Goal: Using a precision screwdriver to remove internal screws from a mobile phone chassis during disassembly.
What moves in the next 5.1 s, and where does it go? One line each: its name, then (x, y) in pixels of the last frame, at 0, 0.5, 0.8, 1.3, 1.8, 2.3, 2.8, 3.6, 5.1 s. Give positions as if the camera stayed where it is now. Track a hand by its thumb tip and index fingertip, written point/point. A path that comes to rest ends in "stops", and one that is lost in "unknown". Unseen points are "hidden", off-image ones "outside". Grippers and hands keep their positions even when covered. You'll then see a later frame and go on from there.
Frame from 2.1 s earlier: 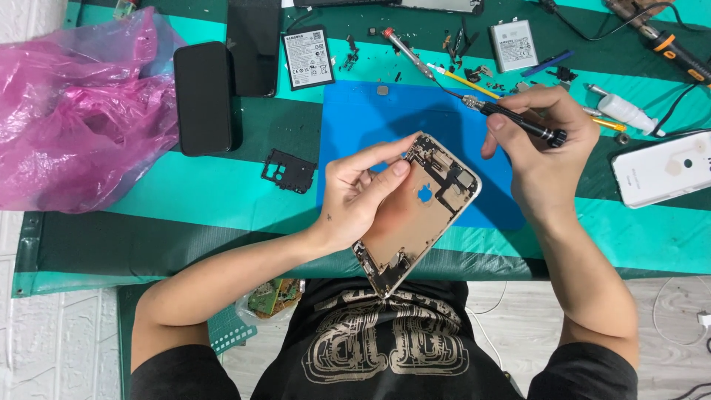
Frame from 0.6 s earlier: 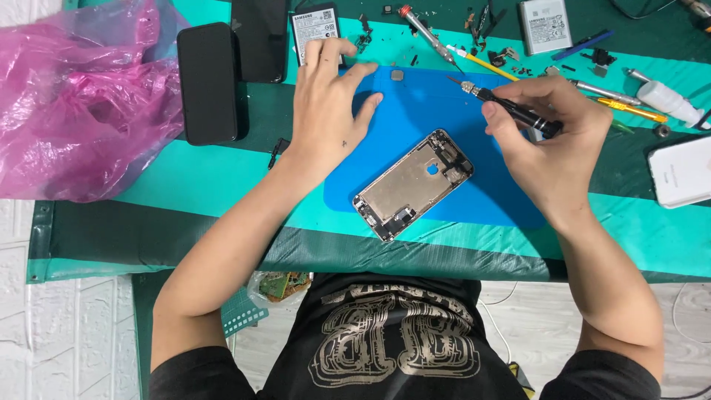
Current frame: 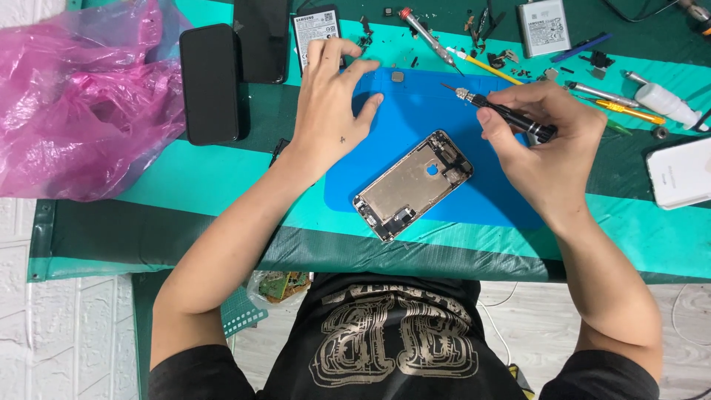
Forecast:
black precision screwdriver: (503, 113) (500, 114) (499, 115) (495, 117) (494, 116) (494, 117) stops
right hand: (481, 109)/(495, 100) (477, 110)/(490, 101) (477, 111)/(490, 102) (472, 113)/(484, 102) (473, 113)/(484, 104) (473, 114)/(482, 104) (471, 113)/(479, 104) stops

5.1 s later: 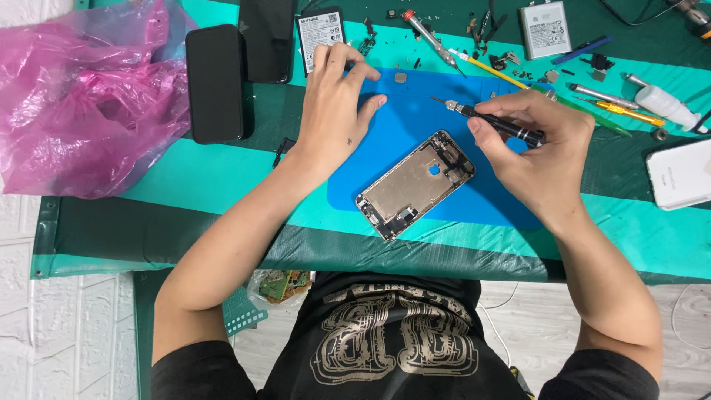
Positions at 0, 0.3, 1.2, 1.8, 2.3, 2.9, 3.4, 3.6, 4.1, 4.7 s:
black precision screwdriver: (492, 121) (491, 121) (493, 121) (495, 138) (486, 141) stops
left hand: (385, 98)/(375, 74) (385, 97)/(375, 78) (353, 84)/(360, 73) (406, 104)/(416, 107) (413, 118)/(421, 120) (413, 119)/(422, 119) (411, 120)/(425, 118) (412, 120)/(423, 115) (411, 119)/(424, 106) (410, 123)/(420, 114)
right hand: (470, 116)/(479, 108) (470, 116)/(479, 107) (472, 117)/(481, 108) (475, 135)/(486, 131) (466, 137)/(478, 131) stops

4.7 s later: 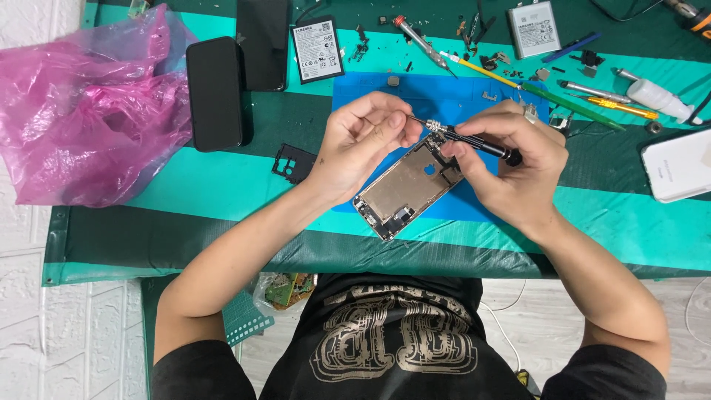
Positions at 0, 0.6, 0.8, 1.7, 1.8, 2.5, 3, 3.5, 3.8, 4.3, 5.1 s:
gold phone chassis: (410, 186) (410, 186) (410, 186) (410, 186) (416, 190) (413, 174) (419, 135) (419, 142) (423, 145) (425, 143) (429, 145)
black precision screwdriver: (469, 140) (467, 143) (459, 147) (481, 137) (486, 131) (507, 120) (489, 134) (468, 146) (477, 145) (467, 147) (468, 156)
left hand: (399, 123)/(409, 114) (400, 122)/(408, 116) (401, 122)/(407, 117) (437, 174)/(418, 135) (444, 201)/(417, 126) (413, 181)/(417, 117) (408, 126)/(398, 62) (414, 133)/(404, 73) (419, 138)/(403, 76) (416, 137)/(406, 82) (420, 141)/(414, 89)
right hand: (452, 138)/(462, 129) (446, 143)/(459, 133) (445, 148)/(448, 141) (462, 130)/(467, 127) (471, 120)/(472, 119) (485, 112)/(491, 102) (473, 126)/(477, 133) (448, 142)/(455, 137) (456, 142)/(467, 135) (445, 141)/(453, 136) (447, 152)/(453, 145)

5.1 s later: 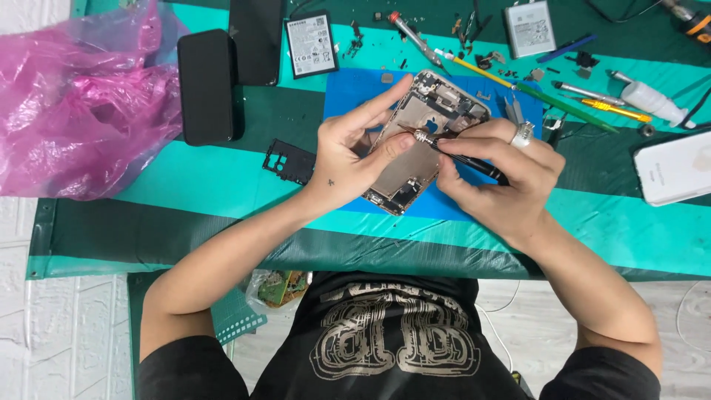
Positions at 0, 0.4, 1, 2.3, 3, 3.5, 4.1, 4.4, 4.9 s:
gold phone chassis: (420, 143) (416, 145) (415, 146) (412, 147) (421, 137) (405, 138) (398, 162) (402, 173) (401, 177)
black precision screwdriver: (458, 154) (453, 152) (452, 150) (453, 150) (471, 141) (448, 174) (424, 180) (430, 184) hidden
left hand: (411, 139)/(406, 86) (409, 138)/(402, 79) (406, 139)/(401, 82) (405, 137)/(400, 77) (407, 137)/(370, 56) (405, 145)/(406, 129) (411, 152)/(395, 161) (412, 166)/(396, 169) (414, 173)/(397, 171)
right hand: (438, 150)/(443, 143) (432, 143)/(436, 146) (433, 141)/(436, 142) (434, 142)/(438, 139) (451, 133)/(455, 132) (430, 163)/(435, 166) (426, 179)/(429, 190) (423, 183)/(427, 196) (421, 185)/(429, 200)

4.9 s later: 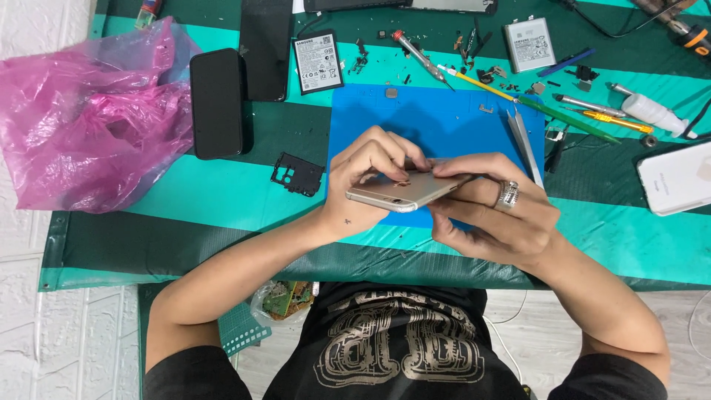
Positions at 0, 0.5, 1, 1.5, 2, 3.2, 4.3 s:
gold phone chassis: (408, 190) (409, 188) (409, 187) (409, 186) (408, 187) (431, 162) (436, 180)
left hand: (420, 185)/(403, 184) (420, 184)/(404, 183) (420, 182)/(407, 182) (420, 177)/(407, 184) (419, 175)/(407, 183) (418, 168)/(393, 105) (431, 184)/(400, 109)
right hand: (428, 198)/(436, 212) (430, 198)/(436, 208) (431, 195)/(436, 207) (432, 194)/(436, 208) (432, 193)/(436, 207) (441, 175)/(437, 180) (444, 191)/(453, 174)

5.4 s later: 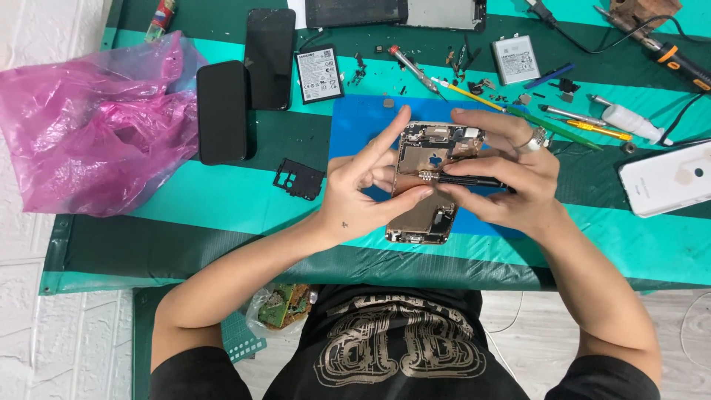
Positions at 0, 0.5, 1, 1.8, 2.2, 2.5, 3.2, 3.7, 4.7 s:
right hand: (441, 182)/(447, 166) (440, 185)/(445, 169) (438, 187)/(447, 171) (440, 188)/(446, 168) (432, 189)/(443, 170) (438, 193)/(445, 172) (438, 191)/(447, 175) (438, 195)/(450, 171) (435, 196)/(445, 167)

